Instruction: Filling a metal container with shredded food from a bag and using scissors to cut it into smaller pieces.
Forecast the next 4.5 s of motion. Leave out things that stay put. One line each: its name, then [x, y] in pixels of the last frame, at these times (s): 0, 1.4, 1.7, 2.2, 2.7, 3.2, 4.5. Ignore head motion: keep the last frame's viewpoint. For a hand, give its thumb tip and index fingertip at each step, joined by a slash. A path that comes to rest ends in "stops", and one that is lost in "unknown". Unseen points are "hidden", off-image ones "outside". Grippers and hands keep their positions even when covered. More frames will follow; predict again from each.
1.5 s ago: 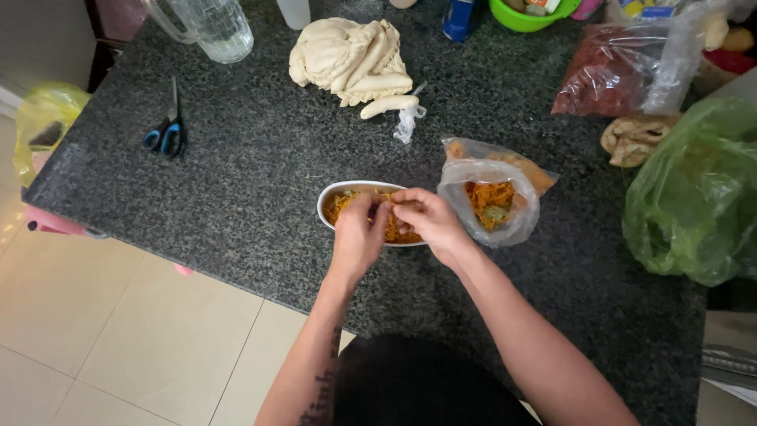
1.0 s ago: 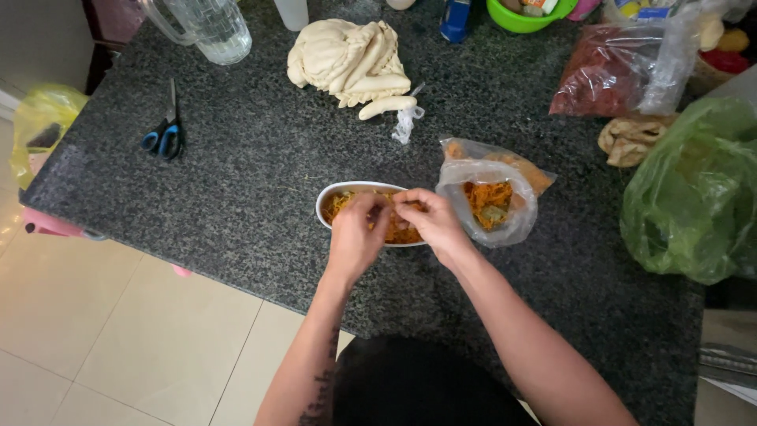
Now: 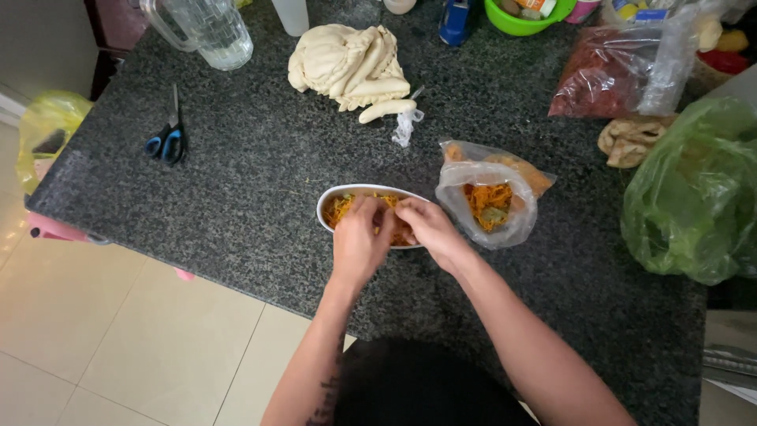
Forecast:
left hand: [392, 215]/[387, 215] [391, 221]/[388, 220] [391, 220]/[392, 221] [366, 208]/[369, 213] [395, 215]/[397, 209] [392, 214]/[396, 202] [390, 210]/[390, 205]
right hand: [396, 207]/[391, 212] [394, 217]/[392, 216] [397, 215]/[390, 217] [401, 205]/[399, 208] [402, 218]/[394, 212] [412, 206]/[401, 199] [398, 206]/[394, 212]

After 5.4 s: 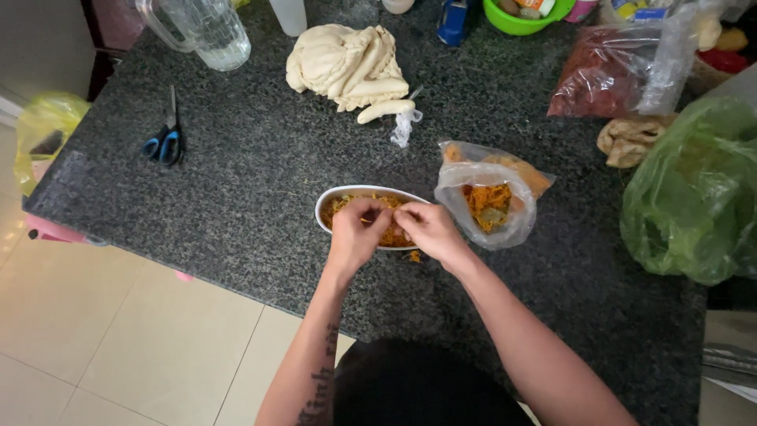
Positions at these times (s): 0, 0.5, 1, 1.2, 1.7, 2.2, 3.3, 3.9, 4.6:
left hand: [390, 212]/[388, 213] [391, 223]/[388, 222] [380, 219]/[381, 220] [383, 219]/[384, 223] [393, 225]/[392, 224] [367, 212]/[370, 214] [409, 266]/[417, 257] [379, 217]/[382, 218] [376, 209]/[377, 211]
right hand: [397, 213]/[393, 220] [394, 223]/[393, 216] [400, 212]/[398, 210] [391, 220]/[391, 211] [395, 219]/[397, 222] [404, 210]/[401, 220] [439, 209]/[428, 212] [402, 218]/[398, 210] [403, 206]/[399, 204]

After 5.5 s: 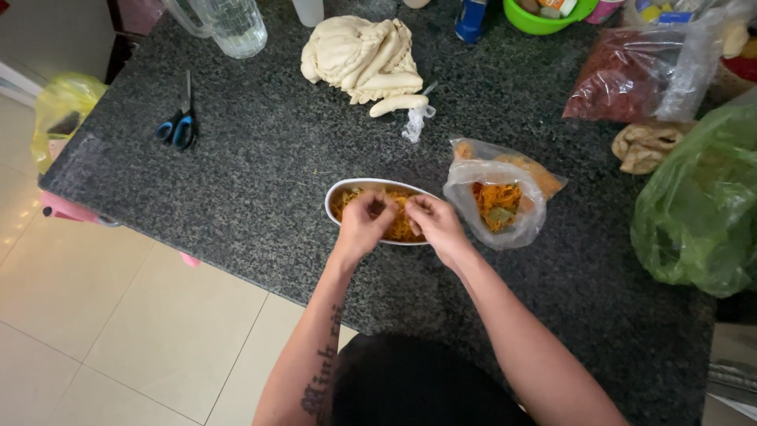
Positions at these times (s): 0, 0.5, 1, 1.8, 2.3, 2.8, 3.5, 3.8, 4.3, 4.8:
left hand: [396, 210]/[392, 207] [387, 203]/[385, 208] [397, 216]/[394, 215] [395, 206]/[395, 206] [392, 212]/[393, 198] [395, 215]/[396, 203] [397, 209]/[398, 202] [380, 202]/[386, 199] [387, 205]/[387, 204] [396, 218]/[400, 200]

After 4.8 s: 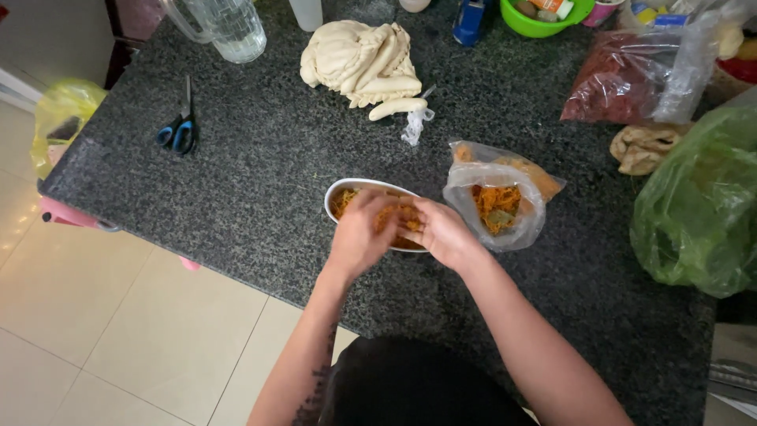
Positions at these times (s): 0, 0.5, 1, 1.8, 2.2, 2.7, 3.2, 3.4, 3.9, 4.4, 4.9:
orange shredded food: [400, 219] [398, 221] [389, 221] [393, 222] [388, 221] [387, 221] [377, 217] [373, 218] [376, 217] [397, 212] [389, 219]
left hand: [395, 221]/[399, 204] [386, 215]/[386, 211] [376, 210]/[377, 206] [389, 210]/[391, 208] [362, 191]/[365, 194] [370, 215]/[364, 210] [348, 275]/[350, 263] [346, 289]/[344, 291] [357, 217]/[359, 211] [390, 204]/[392, 199] [390, 212]/[388, 208]
right hand: [415, 198]/[403, 200] [409, 211]/[398, 206] [403, 212]/[401, 210] [398, 207]/[395, 208] [412, 203]/[408, 208] [415, 219]/[409, 210] [412, 210]/[404, 201] [411, 203]/[397, 202] [409, 203]/[397, 197] [411, 201]/[401, 192] [397, 199]/[395, 206]

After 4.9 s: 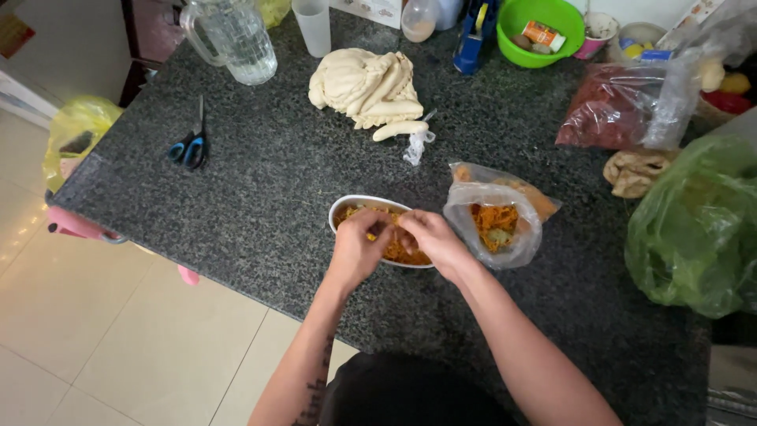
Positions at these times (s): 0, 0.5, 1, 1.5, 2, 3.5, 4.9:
orange shredded food: [392, 237] [389, 228] [383, 215] [382, 222] [367, 205] [370, 207] [374, 213]
left hand: [392, 230]/[391, 225] [383, 219]/[380, 218] [372, 201]/[372, 203] [373, 203]/[370, 196] [372, 236]/[359, 230] [367, 199]/[366, 203] [366, 209]/[361, 201]
right hand: [399, 218]/[397, 224] [392, 213]/[390, 216] [393, 200]/[386, 201] [397, 212]/[392, 190] [403, 203]/[397, 195] [376, 194]/[374, 204] [384, 205]/[383, 209]

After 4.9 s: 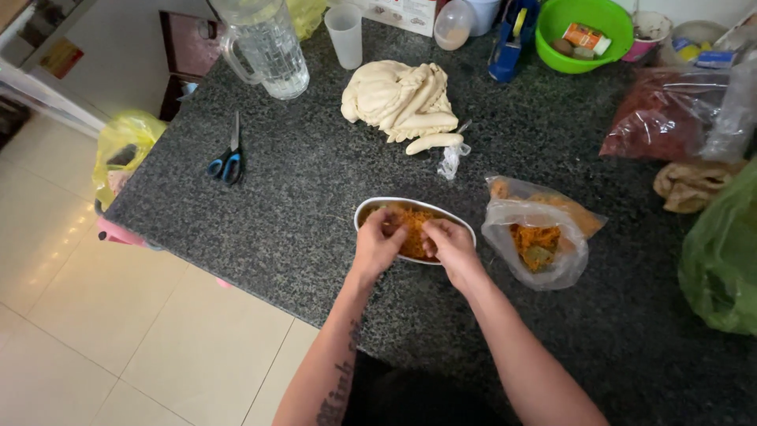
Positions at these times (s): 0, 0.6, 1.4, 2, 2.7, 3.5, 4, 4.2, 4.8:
left hand: [407, 230]/[401, 220] [410, 226]/[409, 224] [412, 228]/[412, 225] [417, 232]/[416, 231] [411, 229]/[409, 230] [410, 229]/[406, 231] [424, 236]/[425, 229] [421, 230]/[424, 228] [417, 222]/[417, 226]

